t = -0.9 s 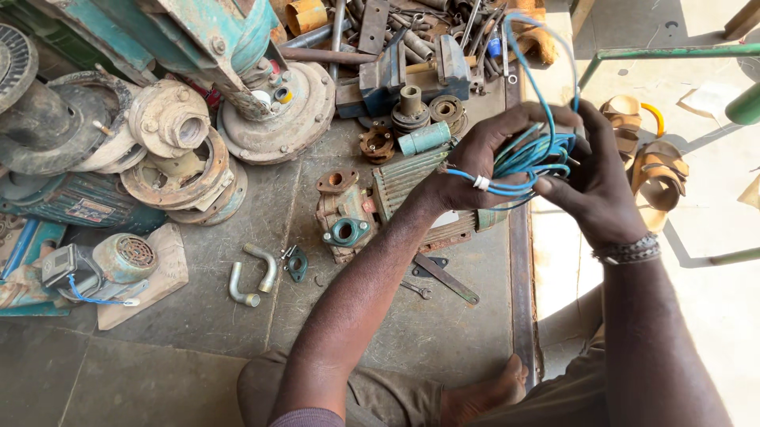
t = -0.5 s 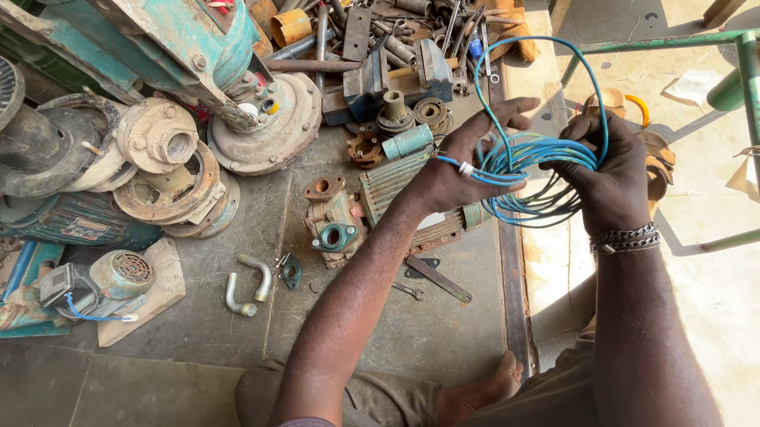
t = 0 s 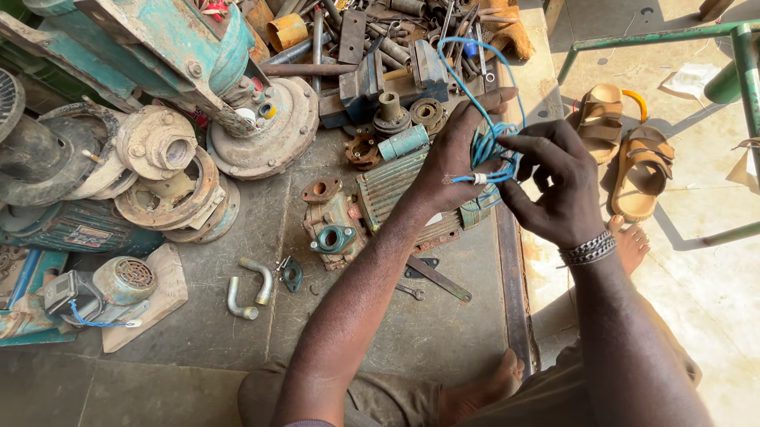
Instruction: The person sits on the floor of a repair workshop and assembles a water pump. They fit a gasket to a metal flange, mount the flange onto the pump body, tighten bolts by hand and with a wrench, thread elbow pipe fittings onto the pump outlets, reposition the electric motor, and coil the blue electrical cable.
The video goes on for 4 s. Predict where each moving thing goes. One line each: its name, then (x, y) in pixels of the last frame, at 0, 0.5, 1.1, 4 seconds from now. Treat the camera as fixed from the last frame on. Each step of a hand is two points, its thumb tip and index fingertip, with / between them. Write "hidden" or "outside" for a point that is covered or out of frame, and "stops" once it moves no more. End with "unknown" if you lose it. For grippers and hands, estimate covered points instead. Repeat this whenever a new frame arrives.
blue electrical cable: (492, 148) (512, 168) (503, 146) (505, 219)
left hand: (496, 159)/(502, 91) (480, 181)/(536, 126) (487, 176)/(458, 166) unknown
right hand: (506, 176)/(505, 151) (497, 160)/(500, 156) (506, 154)/(508, 139) (486, 180)/(484, 157)

